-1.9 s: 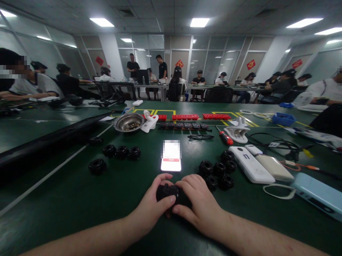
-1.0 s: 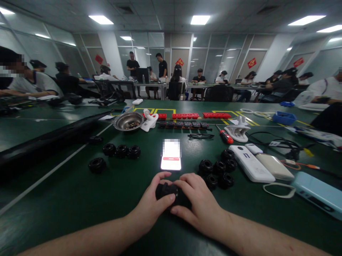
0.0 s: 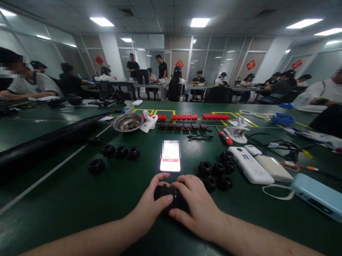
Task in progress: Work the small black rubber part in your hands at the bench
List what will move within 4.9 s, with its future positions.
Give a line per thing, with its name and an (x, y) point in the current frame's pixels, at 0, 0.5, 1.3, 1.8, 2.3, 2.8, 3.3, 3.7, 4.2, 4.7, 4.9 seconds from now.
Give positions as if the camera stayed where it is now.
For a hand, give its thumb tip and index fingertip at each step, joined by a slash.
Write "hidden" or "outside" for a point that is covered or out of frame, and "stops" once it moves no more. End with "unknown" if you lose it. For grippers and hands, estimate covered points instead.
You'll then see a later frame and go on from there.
left hand: (172, 195)/(168, 178) (171, 193)/(169, 180) (172, 188)/(168, 182) (169, 186)/(168, 182) (172, 191)/(169, 181) (170, 185)/(169, 188) (172, 185)/(171, 187) (172, 190)/(168, 178) (173, 192)/(168, 178) (171, 196)/(169, 179) (172, 187)/(169, 181)
right hand: (170, 213)/(171, 188) (171, 209)/(171, 187) (173, 207)/(169, 179) (173, 207)/(169, 182) (173, 209)/(171, 182) (171, 209)/(172, 185) (173, 211)/(166, 181) (173, 205)/(171, 185) (174, 202)/(174, 187) (173, 204)/(174, 188) (176, 205)/(172, 192)

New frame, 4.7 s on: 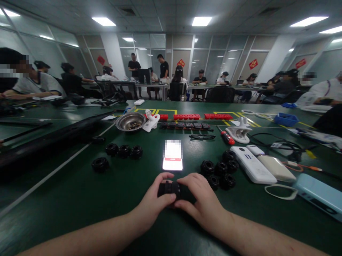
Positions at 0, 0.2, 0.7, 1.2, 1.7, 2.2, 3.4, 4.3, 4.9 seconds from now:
left hand: (175, 194)/(172, 178) (176, 186)/(173, 180) (173, 183)/(171, 178) (173, 184)/(172, 177) (175, 187)/(173, 179) (176, 190)/(174, 180) stops
right hand: (177, 202)/(178, 186) (179, 202)/(176, 190) (182, 199)/(174, 185) (179, 207)/(172, 188) (177, 210)/(174, 186) (176, 209)/(173, 186) stops

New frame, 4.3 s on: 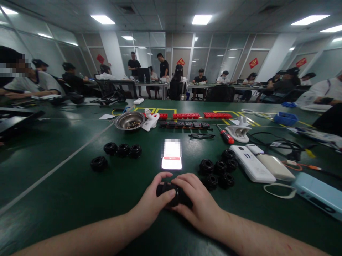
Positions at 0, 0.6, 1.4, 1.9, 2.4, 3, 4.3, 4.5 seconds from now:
left hand: (175, 191)/(172, 178) (175, 190)/(172, 179) (177, 192)/(173, 179) (174, 187)/(175, 181) (176, 198)/(174, 178) (175, 190)/(173, 178) (173, 188)/(170, 175) (176, 190)/(170, 176)
right hand: (174, 207)/(171, 185) (174, 209)/(169, 186) (172, 212)/(171, 187) (171, 215)/(169, 189) (171, 213)/(170, 188) (172, 207)/(176, 191) (172, 210)/(171, 185) (177, 201)/(170, 182)

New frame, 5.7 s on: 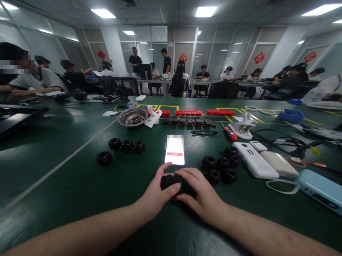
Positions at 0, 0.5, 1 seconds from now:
left hand: (179, 183)/(172, 165) (178, 179)/(176, 174) (176, 179)/(175, 170)

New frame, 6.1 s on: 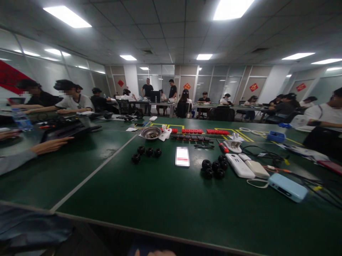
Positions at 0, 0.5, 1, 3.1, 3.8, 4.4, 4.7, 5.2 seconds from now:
black rubber wheel: hidden hidden (142, 228) (147, 157) stops
black rubber wheel: (222, 159) (222, 159) (222, 159) (223, 161) (186, 182) (183, 178) (182, 178) (181, 173)

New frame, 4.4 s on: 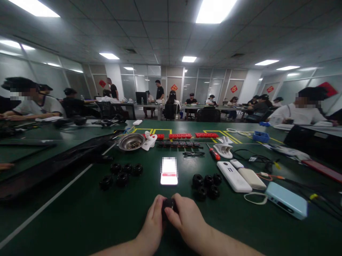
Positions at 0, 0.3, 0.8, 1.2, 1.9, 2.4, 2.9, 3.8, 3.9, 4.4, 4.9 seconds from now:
black rubber wheel: (169, 207) (168, 205) (166, 201) (162, 200) (170, 207) (167, 202) (165, 203) (166, 201) (166, 200) stops
left hand: (162, 191)/(167, 202) (163, 195)/(166, 203) (164, 195)/(166, 195) (158, 188)/(163, 194) (164, 194)/(168, 202) (168, 194)/(167, 196) (162, 188)/(167, 202) (168, 194)/(169, 199) (167, 192)/(168, 199) (165, 191)/(166, 196) (164, 192)/(166, 197)
right hand: (167, 207)/(172, 209) (166, 206)/(166, 206) (167, 193)/(164, 197) (161, 216)/(164, 188) (164, 214)/(169, 188) (171, 212)/(165, 185) (168, 211)/(162, 190) (167, 203)/(167, 198) (165, 207)/(166, 195) (169, 204)/(167, 190) (169, 205)/(168, 187)

